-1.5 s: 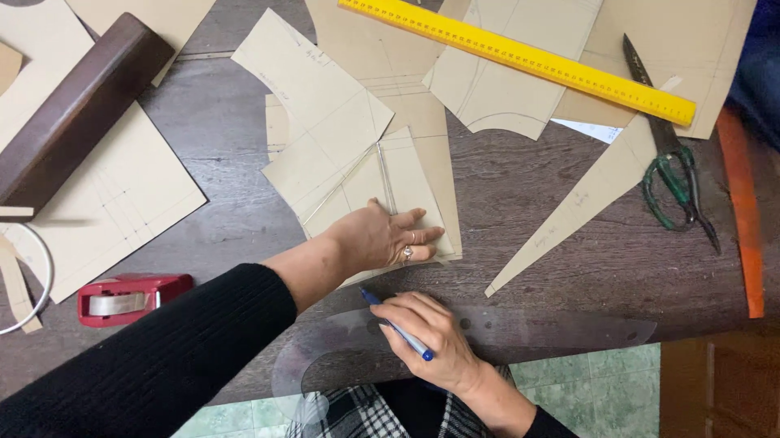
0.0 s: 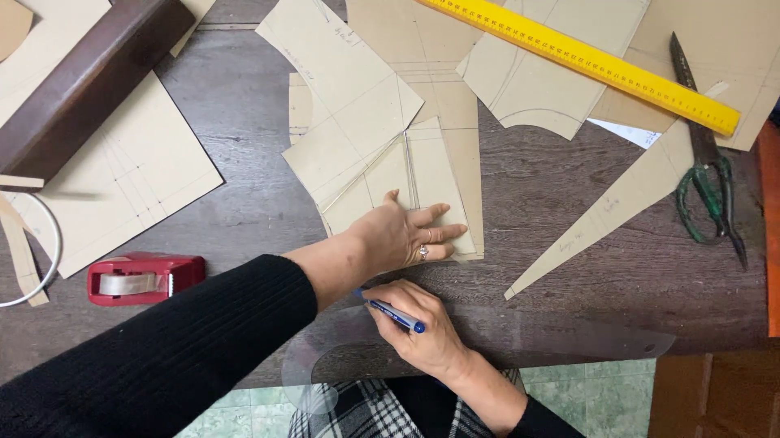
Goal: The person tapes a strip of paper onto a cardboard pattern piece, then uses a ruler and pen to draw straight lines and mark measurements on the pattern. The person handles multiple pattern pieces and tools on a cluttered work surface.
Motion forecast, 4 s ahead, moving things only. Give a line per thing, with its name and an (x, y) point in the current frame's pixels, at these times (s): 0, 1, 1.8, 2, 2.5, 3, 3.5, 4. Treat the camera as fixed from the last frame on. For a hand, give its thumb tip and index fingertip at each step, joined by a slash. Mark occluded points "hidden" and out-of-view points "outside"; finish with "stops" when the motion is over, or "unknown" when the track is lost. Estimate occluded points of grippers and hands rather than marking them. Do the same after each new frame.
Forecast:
blue and white ballpoint pen: (391, 313) (394, 314) (396, 315) (396, 316) (396, 316) (411, 306) (437, 302) (459, 296)
right hand: (372, 306)/(366, 296) (374, 304)/(367, 298) (376, 303)/(370, 298) (377, 304)/(370, 299) (375, 305)/(368, 298) (394, 298)/(388, 291) (420, 295)/(417, 285) (446, 288)/(440, 279)

